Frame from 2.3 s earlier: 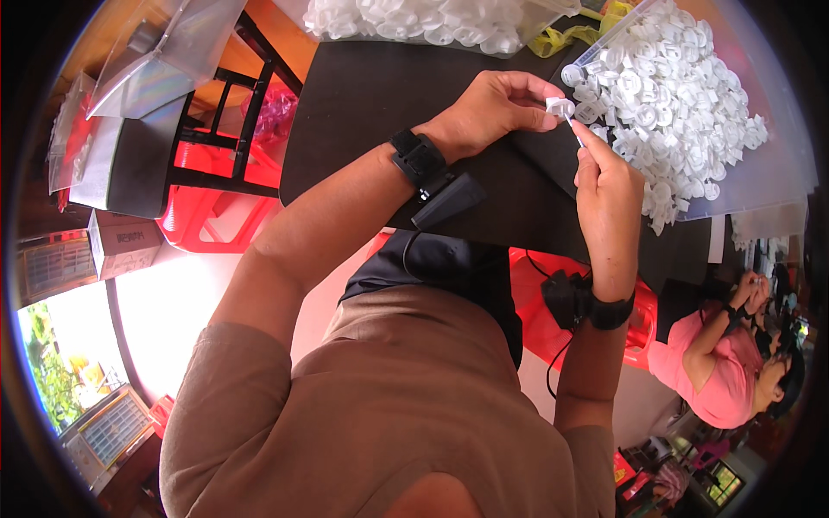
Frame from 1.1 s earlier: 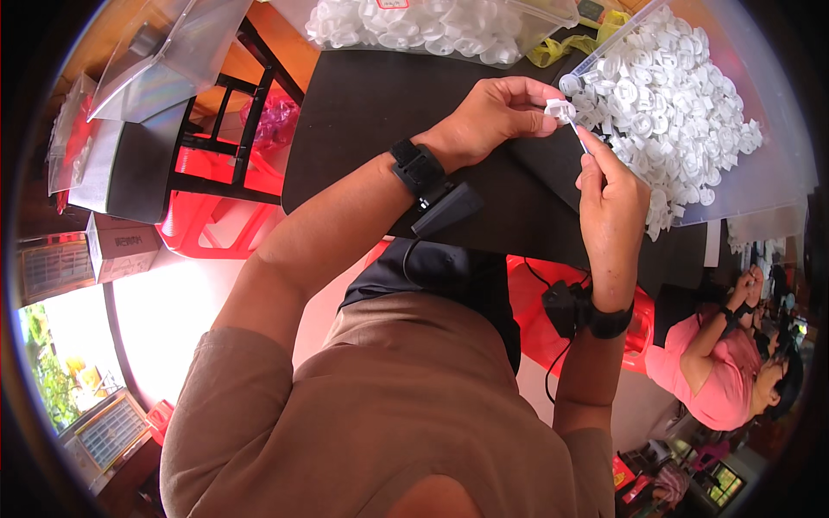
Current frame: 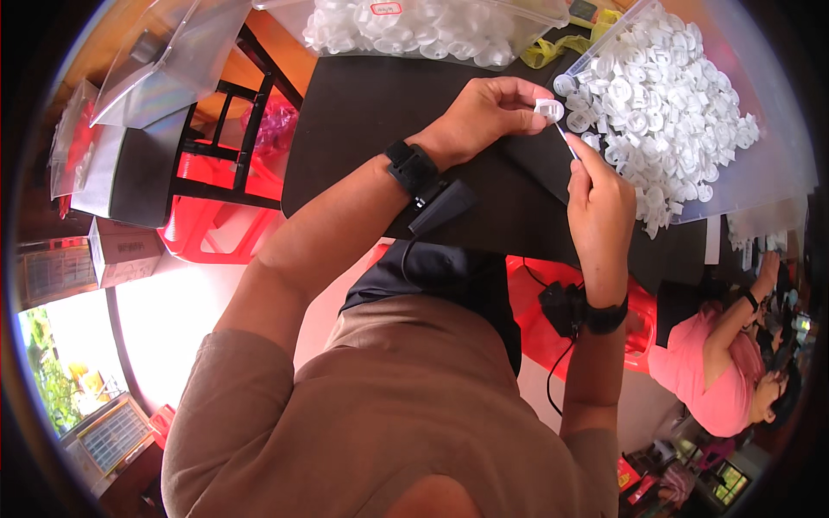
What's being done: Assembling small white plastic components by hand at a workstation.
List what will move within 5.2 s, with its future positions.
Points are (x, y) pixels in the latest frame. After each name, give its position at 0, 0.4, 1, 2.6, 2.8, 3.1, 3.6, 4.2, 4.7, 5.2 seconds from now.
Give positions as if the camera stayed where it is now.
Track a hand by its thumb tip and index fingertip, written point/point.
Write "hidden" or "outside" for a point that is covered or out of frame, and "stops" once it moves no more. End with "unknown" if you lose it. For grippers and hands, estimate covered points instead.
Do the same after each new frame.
thin metal hand tool: (567, 142) (581, 133) (589, 129) (559, 141) (560, 141) (559, 139) (556, 134) (566, 132) (558, 132) (558, 133)
small white plastic cap: (549, 110) (556, 125) (546, 116) hidden hidden (548, 116) stops
left hand: (543, 123)/(550, 103) (549, 138)/(560, 118) (541, 131)/(549, 112) unknown
right hand: (579, 165)/(572, 139) (561, 135)/(563, 118) (586, 144)/(580, 127) (569, 159)/(560, 130) (570, 158)/(559, 130) (571, 159)/(560, 132) (571, 157)/(563, 135) (578, 156)/(568, 130) stops

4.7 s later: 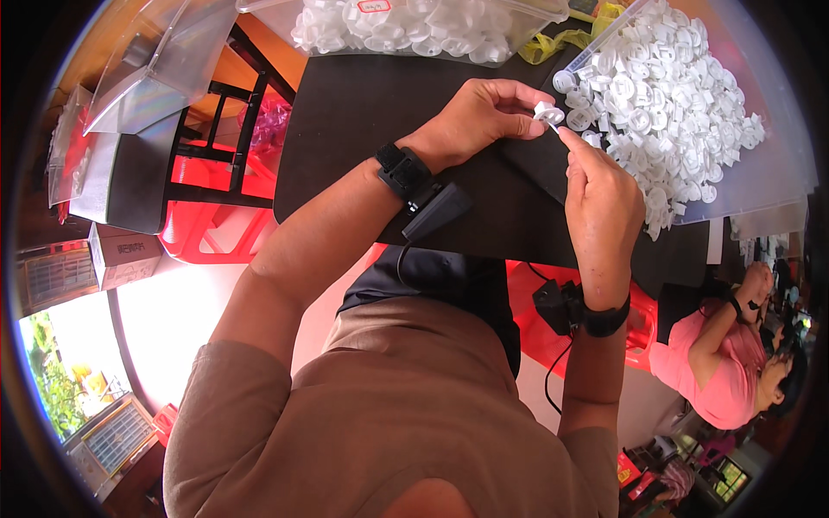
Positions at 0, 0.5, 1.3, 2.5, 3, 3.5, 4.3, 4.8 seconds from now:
thin metal hand tool: (558, 132) (558, 134) (553, 139) (619, 148) (596, 138) (593, 127) (592, 119) (591, 115)
small white plastic cap: (548, 114) (546, 119) (544, 126) outside hidden hidden hidden hidden
small white plastic cap: (591, 139) (591, 139) (591, 139) (591, 139) (579, 120) (563, 131) (562, 130) (562, 118)
right hand: (581, 161)/(569, 131) (579, 161)/(568, 133) (577, 161)/(566, 141) (609, 157)/(618, 136) (587, 144)/(598, 133) (581, 138)/(574, 117) (576, 133)/(576, 134) (577, 129)/(572, 130)

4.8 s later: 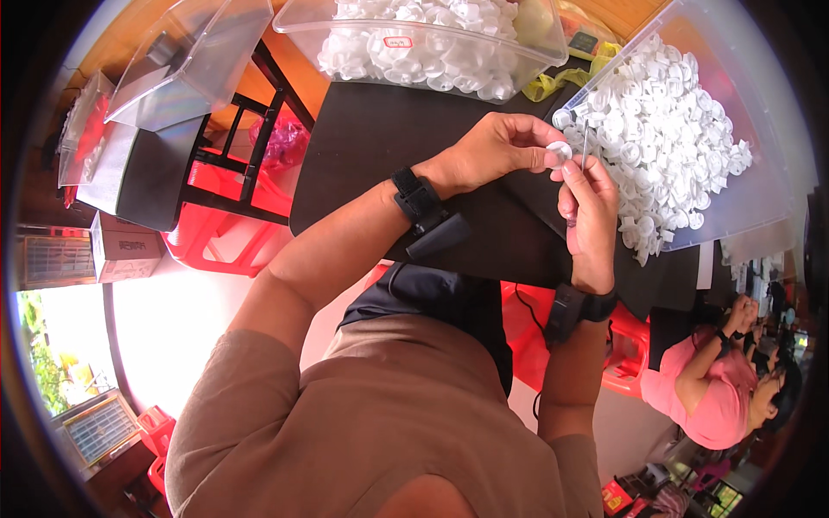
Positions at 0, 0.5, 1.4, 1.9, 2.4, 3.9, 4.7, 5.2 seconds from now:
thin metal hand tool: (584, 150) (581, 152) (568, 174) (567, 175) (567, 173) (580, 167) (561, 176) (562, 175)
small white plastic cap: (558, 153) (558, 152) (552, 145) (554, 145) (555, 146) (555, 169) (551, 154) (552, 154)
right hand: (571, 162)/(566, 164) (567, 163)/(561, 165) (568, 190)/(568, 162) (568, 187)/(567, 162) (569, 187)/(568, 162) (566, 176)/(569, 154) (573, 204)/(566, 174) (577, 204)/(568, 174)

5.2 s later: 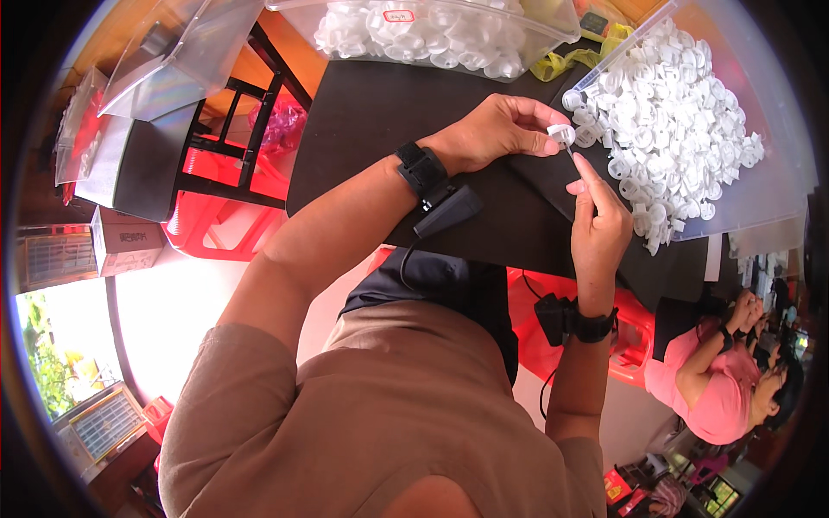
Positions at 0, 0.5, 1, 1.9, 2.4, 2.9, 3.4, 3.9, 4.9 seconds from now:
thin metal hand tool: (573, 157) (568, 157) (582, 139) (592, 159) (574, 167) (572, 167) (571, 166) stops
right hand: (588, 188)/(579, 155) (580, 183)/(569, 153) (583, 146)/(583, 132) (593, 183)/(585, 172) (580, 188)/(577, 159) (579, 189)/(575, 159) (578, 185)/(572, 156) (579, 185)/(573, 155) (577, 181)/(565, 157)

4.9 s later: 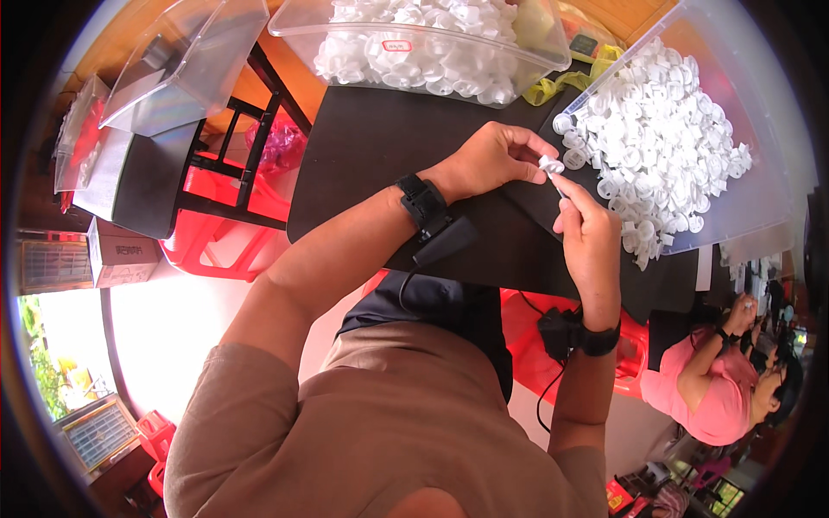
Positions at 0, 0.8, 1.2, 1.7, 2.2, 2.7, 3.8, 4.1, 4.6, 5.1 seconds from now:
thin metal hand tool: (557, 186) (570, 182) (564, 181) (562, 179) (563, 180) (566, 177) (564, 176) (558, 174) (553, 173) (547, 173)
left hand: (540, 179)/(554, 160) (546, 161)/(554, 144) (546, 162)/(556, 144) (546, 163)/(555, 143) (544, 166)/(553, 147) (542, 163)/(549, 143) (543, 165)/(554, 144) (543, 168)/(556, 146) (542, 169)/(554, 149) (534, 173)/(548, 157)
right hand: (568, 204)/(556, 180) (575, 202)/(570, 171) (573, 201)/(565, 171) (570, 197)/(562, 169) (570, 197)/(564, 175) (573, 196)/(570, 170) (575, 204)/(568, 168) (569, 201)/(562, 171) stops

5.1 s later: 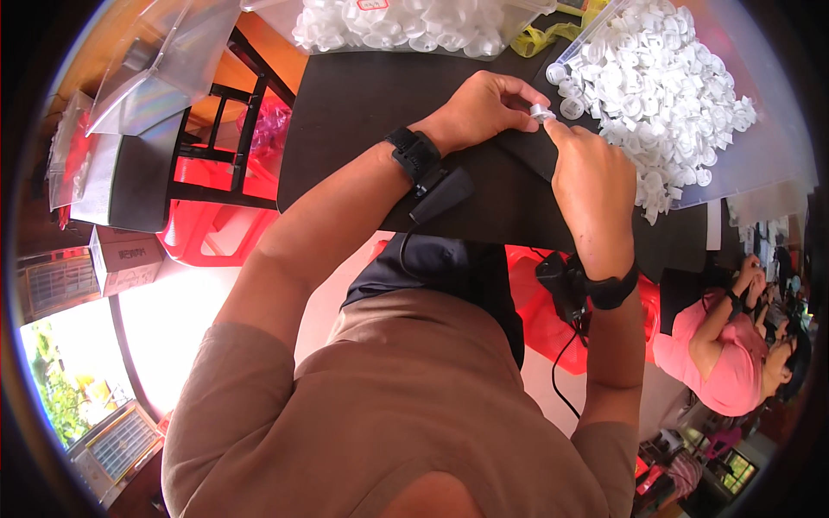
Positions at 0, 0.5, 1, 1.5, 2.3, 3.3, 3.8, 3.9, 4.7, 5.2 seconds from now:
thin metal hand tool: (544, 123) (586, 133) (581, 129) (567, 126) (564, 125) (558, 111) (564, 128) (587, 134) (588, 105) (581, 120)
small white plastic cap: (541, 114) (550, 96) (549, 94) (549, 93) (548, 92) (545, 93) (539, 77) (541, 73) hidden hidden
small white plastic cap: (571, 107) (571, 107) (571, 107) (571, 107) (571, 107) (571, 107) (571, 107) (571, 107) (571, 107) (552, 122)
left hand: (531, 126)/(544, 109) (542, 101)/(553, 86) (540, 100)/(552, 85) (541, 101)/(552, 82) (540, 100)/(550, 79) (539, 105)/(546, 85) (533, 86)/(541, 68) (533, 82)/(543, 63) (544, 107)/(556, 80) (552, 122)/(559, 108)
right hand: (569, 145)/(556, 123) (591, 149)/(585, 121) (585, 145)/(580, 117) (578, 154)/(570, 112) (569, 148)/(563, 111) (571, 144)/(564, 108) (562, 151)/(569, 112) (581, 150)/(589, 122) (576, 114)/(578, 114) (564, 121)/(564, 124)

